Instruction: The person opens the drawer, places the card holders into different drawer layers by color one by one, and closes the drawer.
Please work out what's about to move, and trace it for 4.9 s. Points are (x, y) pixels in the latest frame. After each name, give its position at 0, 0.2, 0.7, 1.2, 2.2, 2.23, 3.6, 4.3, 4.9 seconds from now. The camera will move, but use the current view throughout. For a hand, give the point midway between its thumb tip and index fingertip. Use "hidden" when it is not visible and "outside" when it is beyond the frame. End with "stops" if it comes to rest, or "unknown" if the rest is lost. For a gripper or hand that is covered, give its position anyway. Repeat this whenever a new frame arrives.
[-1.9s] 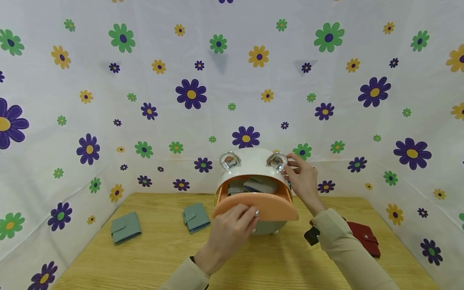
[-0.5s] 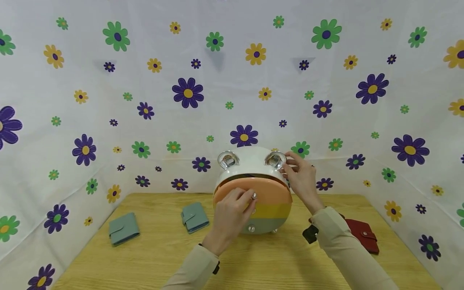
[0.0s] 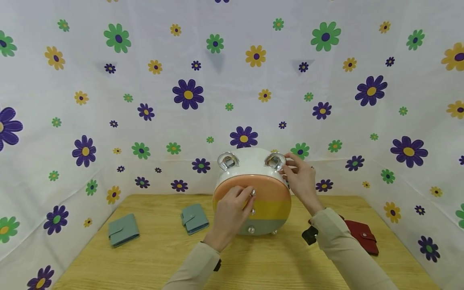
left hand: (247, 191) (247, 190) (246, 190) (246, 190) (245, 206) (245, 206) (247, 208) (246, 212) (246, 220)

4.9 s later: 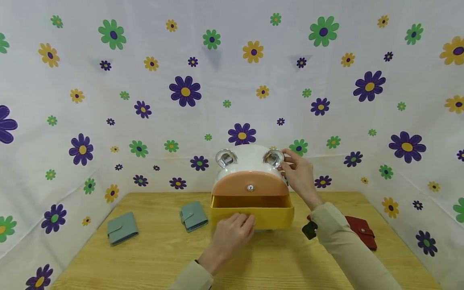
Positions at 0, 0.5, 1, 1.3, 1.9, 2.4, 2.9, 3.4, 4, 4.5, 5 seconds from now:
yellow drawer: (252, 213) (252, 217) (253, 221) (253, 223) stops
left hand: (245, 217) (245, 225) (247, 233) (247, 236) (247, 240) (249, 242) (239, 231) (227, 211) (209, 194) (200, 189) (196, 199)

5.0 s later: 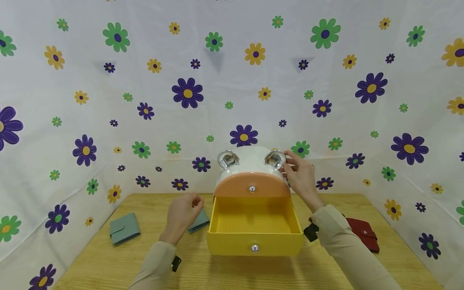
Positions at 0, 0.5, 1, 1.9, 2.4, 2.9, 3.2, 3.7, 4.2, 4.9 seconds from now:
green card holder: (200, 221) (199, 217) (200, 211) (203, 213) (201, 214) (198, 212) (194, 211) (188, 191) (189, 177) (207, 178)
left hand: (198, 200) (194, 210) (200, 212) (196, 216) (194, 217) (189, 215) (187, 213) (182, 194) (183, 184) (197, 186)

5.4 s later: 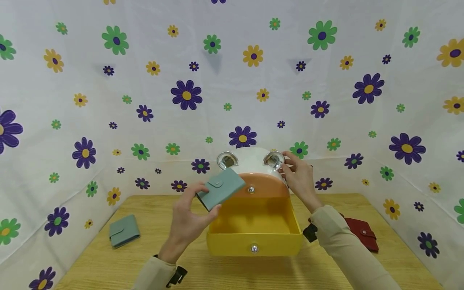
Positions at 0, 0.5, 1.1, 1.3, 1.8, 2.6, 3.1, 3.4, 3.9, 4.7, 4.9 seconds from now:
green card holder: (220, 188) (239, 205) (245, 219) (246, 219) (260, 220) (257, 224) stops
left hand: (208, 195) (224, 207) (238, 214) (242, 215) (248, 213) (229, 199) (207, 197) (196, 201) (177, 208) (141, 224) (132, 225)

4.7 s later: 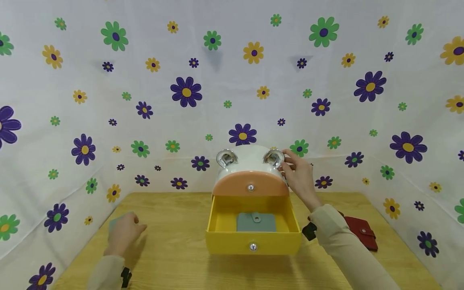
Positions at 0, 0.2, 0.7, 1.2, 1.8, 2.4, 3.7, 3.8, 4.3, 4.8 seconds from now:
green card holder: (116, 225) (129, 222) (127, 225) (126, 224) (128, 223) (133, 222) (138, 212) (140, 209) (153, 193) (172, 184)
left hand: (140, 221) (132, 222) (125, 223) (126, 221) (128, 223) (129, 226) (135, 209) (137, 206) (147, 194) (163, 189)

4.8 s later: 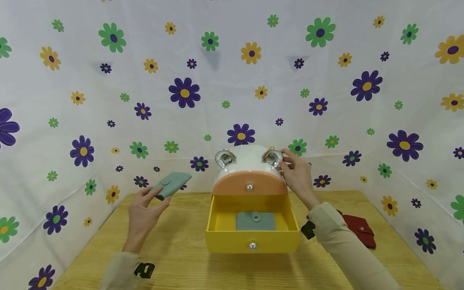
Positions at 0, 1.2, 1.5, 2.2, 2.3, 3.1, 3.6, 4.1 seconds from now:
green card holder: (171, 184) (207, 187) (220, 196) (235, 204) (237, 206) (237, 209) (238, 215) (237, 214)
left hand: (163, 190) (192, 195) (202, 201) (220, 206) (221, 207) (227, 204) stops

